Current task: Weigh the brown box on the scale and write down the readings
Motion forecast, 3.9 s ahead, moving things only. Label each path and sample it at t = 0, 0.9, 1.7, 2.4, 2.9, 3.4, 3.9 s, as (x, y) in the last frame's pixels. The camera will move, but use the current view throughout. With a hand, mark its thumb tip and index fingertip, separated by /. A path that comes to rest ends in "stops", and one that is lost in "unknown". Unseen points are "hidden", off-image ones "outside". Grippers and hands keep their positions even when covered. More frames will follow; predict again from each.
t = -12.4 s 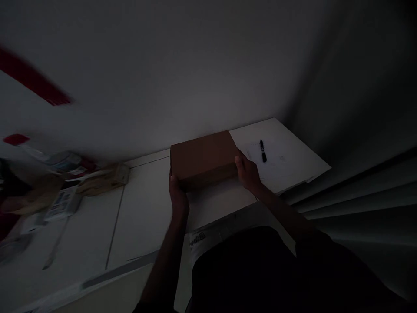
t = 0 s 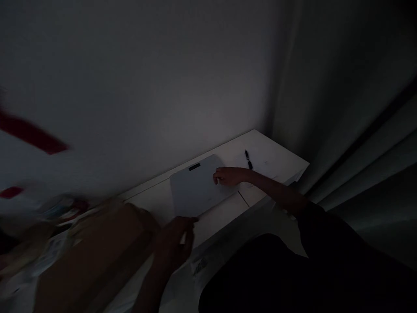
black pen: (249, 160) (262, 138) (260, 141) (260, 140) (264, 141) (254, 159) (255, 158)
left hand: (189, 227)/(193, 223) (257, 197)/(267, 187) (257, 197)/(266, 190) (257, 195)/(262, 189) (257, 196)/(263, 189) (259, 197)/(263, 189) (258, 200)/(259, 192)
right hand: (219, 182)/(217, 186) (247, 137)/(250, 144) (248, 146)/(253, 148) (249, 145)/(254, 148) (250, 140)/(254, 145) (252, 152)/(246, 151) (252, 150)/(248, 151)

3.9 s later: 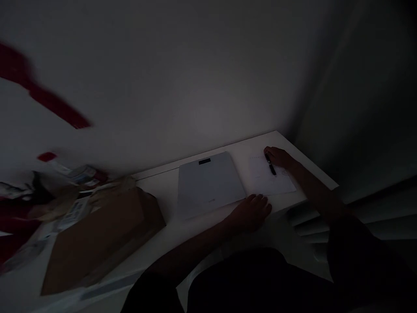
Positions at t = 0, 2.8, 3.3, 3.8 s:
brown cardboard box: (103, 238) (203, 174) (202, 177) (205, 178)
left hand: (264, 216)/(268, 206) (162, 194)/(173, 182) (165, 196)/(172, 185) (163, 194)/(169, 186)
right hand: (269, 155)/(264, 155) (230, 172)/(226, 159) (230, 173)/(226, 162) (234, 171)/(228, 165)

